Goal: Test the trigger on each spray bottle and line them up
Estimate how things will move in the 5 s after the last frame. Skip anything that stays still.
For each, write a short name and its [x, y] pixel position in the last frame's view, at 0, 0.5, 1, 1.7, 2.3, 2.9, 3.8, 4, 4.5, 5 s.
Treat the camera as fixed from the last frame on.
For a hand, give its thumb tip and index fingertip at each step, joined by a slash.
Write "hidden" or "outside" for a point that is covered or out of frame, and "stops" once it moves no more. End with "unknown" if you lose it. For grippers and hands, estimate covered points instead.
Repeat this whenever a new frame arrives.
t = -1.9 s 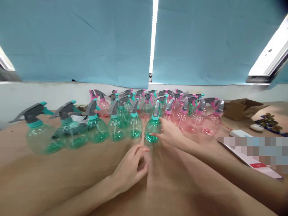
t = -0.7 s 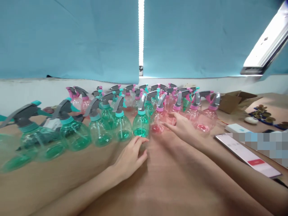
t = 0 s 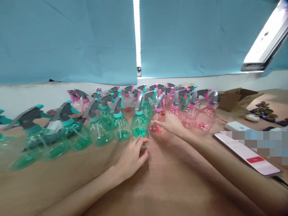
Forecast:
pink spray bottle: [158, 118] [163, 138] [157, 161] [152, 154] [157, 153] [152, 152] [152, 151] [152, 151] [151, 154] [149, 155]
left hand: [145, 150]/[150, 145] [156, 146]/[151, 131] [158, 139]/[161, 128] [154, 143]/[157, 138] [161, 142]/[162, 129] [154, 141]/[160, 126] [155, 138]/[159, 125] [154, 139]/[160, 125] [155, 140]/[159, 130] [153, 140]/[157, 133]
right hand: [153, 121]/[161, 113] [158, 142]/[164, 130] [145, 181]/[153, 147] [164, 154]/[162, 143] [165, 153]/[164, 144] [165, 153]/[162, 142] stops

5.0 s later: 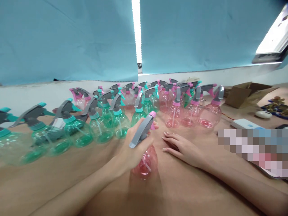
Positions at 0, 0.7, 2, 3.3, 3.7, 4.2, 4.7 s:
left hand: [151, 138]/[156, 131] [151, 138]/[156, 128] [149, 139]/[151, 134] [148, 138]/[153, 131] [148, 139]/[153, 129] [149, 137]/[152, 125] [149, 137]/[153, 122]

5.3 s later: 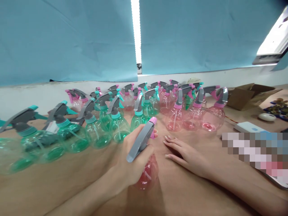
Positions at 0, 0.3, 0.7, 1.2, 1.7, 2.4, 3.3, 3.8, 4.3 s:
pink spray bottle: [144, 164] [144, 164] [145, 161] [145, 161] [145, 160] [146, 161] [146, 159] [152, 153] [160, 139]
left hand: [150, 146]/[156, 139] [150, 146]/[153, 144] [149, 144]/[154, 134] [151, 143]/[157, 131] [152, 143]/[158, 126] [153, 144]/[158, 137] [154, 141]/[159, 128] [163, 132]/[161, 119] [167, 130]/[156, 109]
right hand: [167, 157]/[163, 143] [167, 156]/[164, 143] [166, 156]/[163, 143] [167, 156]/[163, 143] [167, 155]/[162, 144] [167, 155]/[162, 143] [166, 153]/[163, 144] [173, 177]/[161, 144] [158, 148]/[160, 131]

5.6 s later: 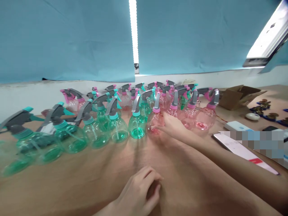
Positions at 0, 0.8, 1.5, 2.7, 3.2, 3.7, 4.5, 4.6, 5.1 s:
pink spray bottle: [172, 113] [173, 115] [177, 121] [162, 146] [157, 149] [155, 155] [140, 180] [140, 182] [129, 181]
left hand: [155, 187]/[163, 187] [164, 190]/[173, 190] [175, 191]/[189, 188] unknown
right hand: [154, 125]/[159, 114] [171, 117]/[176, 108] [172, 123]/[179, 117] [157, 150]/[167, 139] [150, 157]/[161, 140] [150, 163]/[158, 143] outside/[137, 179] outside/[136, 178] [151, 177]/[148, 152]

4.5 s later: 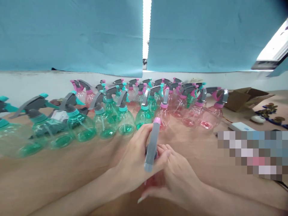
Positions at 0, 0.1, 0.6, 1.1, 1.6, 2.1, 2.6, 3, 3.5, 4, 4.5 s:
pink spray bottle: [152, 165] [152, 166] [144, 164] [142, 161] [143, 158] [143, 157] [143, 157] [144, 156] [141, 150] stops
left hand: [163, 151]/[163, 134] [162, 151]/[161, 137] [151, 149]/[158, 139] [149, 147]/[153, 142] [148, 143]/[153, 135] [149, 145]/[153, 124] unknown
right hand: [137, 203]/[146, 166] [137, 206]/[145, 165] [158, 166]/[154, 143] [160, 166]/[156, 143] [161, 166]/[157, 143] unknown

